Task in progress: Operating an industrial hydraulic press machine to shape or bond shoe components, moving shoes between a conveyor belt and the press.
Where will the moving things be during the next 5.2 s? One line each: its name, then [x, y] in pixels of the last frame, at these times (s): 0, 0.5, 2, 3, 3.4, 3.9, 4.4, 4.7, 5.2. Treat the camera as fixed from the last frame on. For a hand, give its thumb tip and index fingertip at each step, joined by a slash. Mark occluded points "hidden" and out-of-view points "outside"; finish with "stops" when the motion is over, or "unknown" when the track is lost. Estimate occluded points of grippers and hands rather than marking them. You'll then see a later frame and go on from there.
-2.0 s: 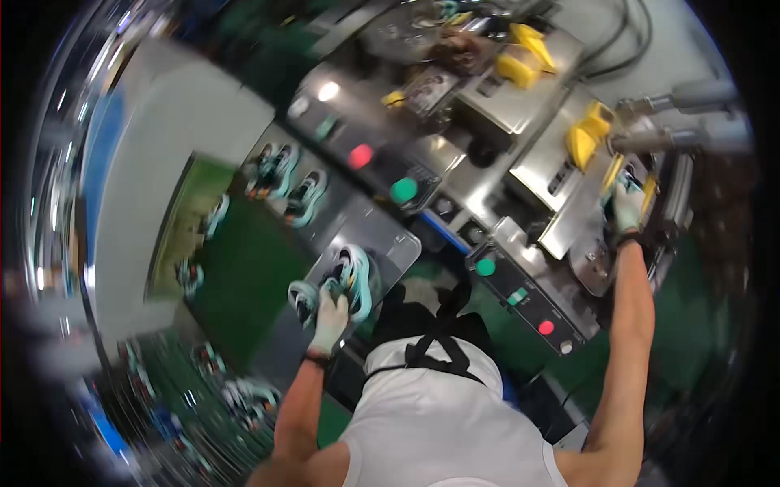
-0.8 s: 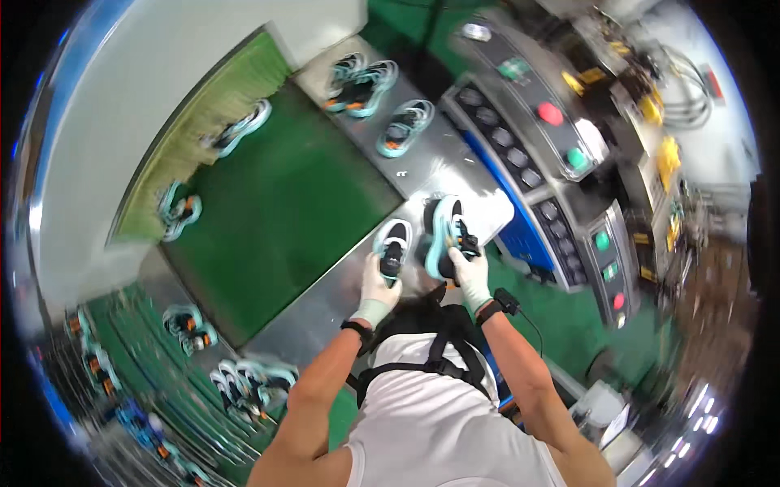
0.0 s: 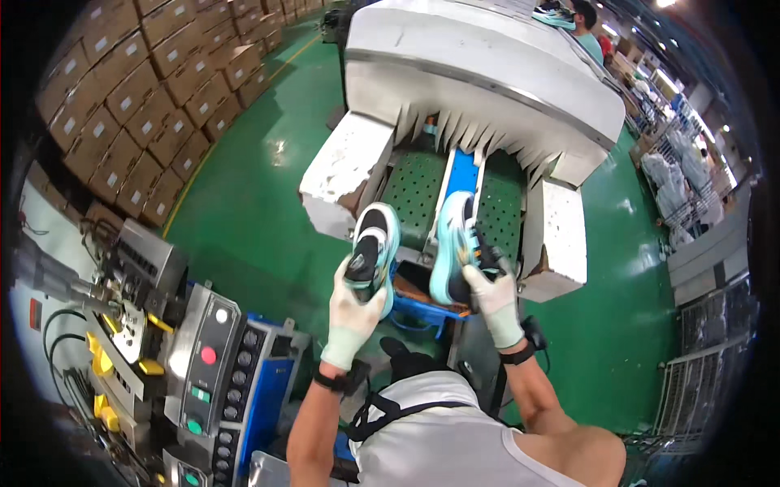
black, white and turquoise sneaker: [372, 256] [388, 162] hidden hidden hidden hidden hidden hidden hidden
black, white and turquoise sneaker: [461, 248] [480, 161] hidden hidden hidden hidden hidden hidden hidden
black, white and turquoise sneaker: hidden hidden hidden [118, 438] [132, 437] outside outside outside outside
black, white and turquoise sneaker: hidden hidden outside [155, 437] [144, 421] [126, 447] [135, 409] [136, 437] [111, 427]
left hand: [382, 289]/[351, 261] [427, 209]/[412, 182] outside [138, 459]/[131, 465] [137, 446]/[131, 446] outside outside outside outside
right hand: [463, 271]/[473, 254] [497, 172]/[511, 160] [302, 472]/[293, 464] [178, 431]/[168, 416] [169, 421]/[164, 398] [118, 442]/[122, 446] [143, 423]/[143, 418] [134, 452]/[138, 449] [209, 428]/[177, 434]

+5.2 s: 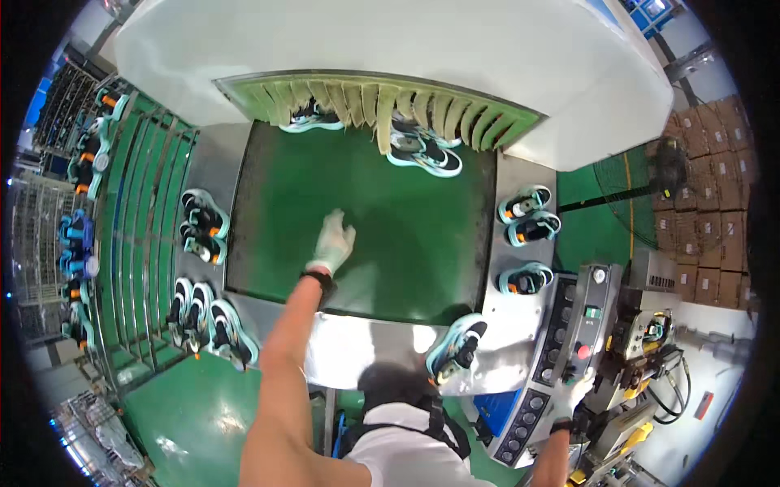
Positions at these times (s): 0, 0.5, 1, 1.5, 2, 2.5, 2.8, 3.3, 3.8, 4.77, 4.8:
black, white and turquoise sneaker: [603, 471] [603, 471] [603, 471] [603, 471] [603, 471] [592, 436] [591, 462] [536, 433] [470, 346] [493, 375] [496, 389]
black, white and turquoise sneaker: [456, 348] [456, 348] [456, 348] [456, 348] [456, 348] [456, 348] [456, 348] [456, 348] [456, 348] [479, 348] [486, 361]
black, white and turquoise sneaker: [312, 119] [318, 119] [410, 306] outside outside outside outside [595, 441] [603, 469] stops
left hand: [350, 228]/[338, 210] [309, 112]/[301, 107] [407, 298]/[408, 288] [555, 482]/[575, 483] [584, 480]/[598, 470] [589, 434]/[601, 424] [595, 452]/[592, 449] [521, 422]/[524, 409] [444, 352]/[445, 329] [455, 369]/[461, 341] [458, 375]/[465, 347]
right hand: [560, 381]/[595, 368] [492, 403]/[515, 395] [457, 401]/[477, 387] [531, 473]/[536, 457] outside outside outside [592, 428]/[586, 436] [564, 450]/[576, 450] [476, 381]/[484, 375] [480, 388]/[487, 381]

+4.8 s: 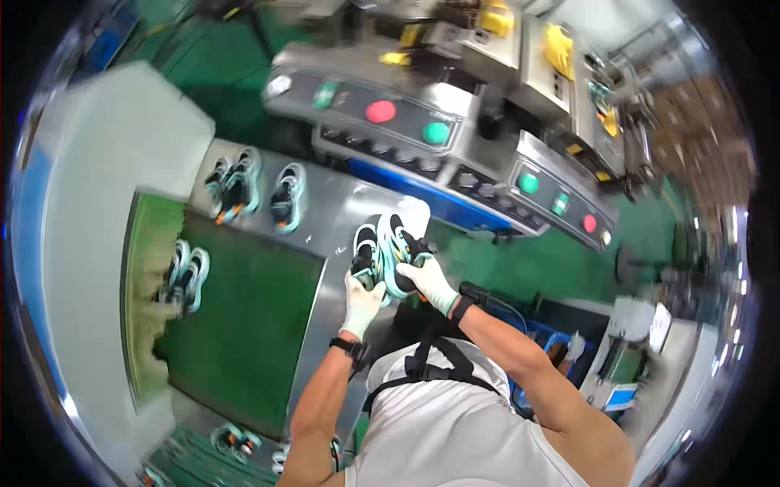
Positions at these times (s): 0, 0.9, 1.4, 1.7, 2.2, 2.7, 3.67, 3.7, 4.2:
black, white and turquoise sneaker: [401, 253] [606, 420] [631, 412] hidden hidden hidden hidden hidden hidden
black, white and turquoise sneaker: [367, 257] [641, 365] [646, 363] hidden hidden hidden hidden hidden hidden
black, white and turquoise sneaker: outside outside outside outside outside outside outside outside [395, 15]
black, white and turquoise sneaker: [193, 280] [193, 280] [193, 280] [193, 280] [196, 291] [291, 308] [538, 112] [534, 112] [547, 149]
left hand: [384, 285]/[358, 268] [626, 365]/[640, 351] [550, 316]/[548, 303] [303, 270]/[291, 266] [199, 292]/[188, 283] [297, 313]/[282, 310] [401, 58]/[385, 36] [400, 44]/[384, 24] [382, 34]/[361, 17]
right hand: [400, 267]/[401, 252] [598, 411]/[596, 429] [596, 335]/[593, 327] [518, 272]/[517, 265] [515, 308]/[512, 307] [438, 264]/[439, 253] [572, 151]/[534, 128] [567, 149]/[532, 128] [568, 185]/[542, 153]

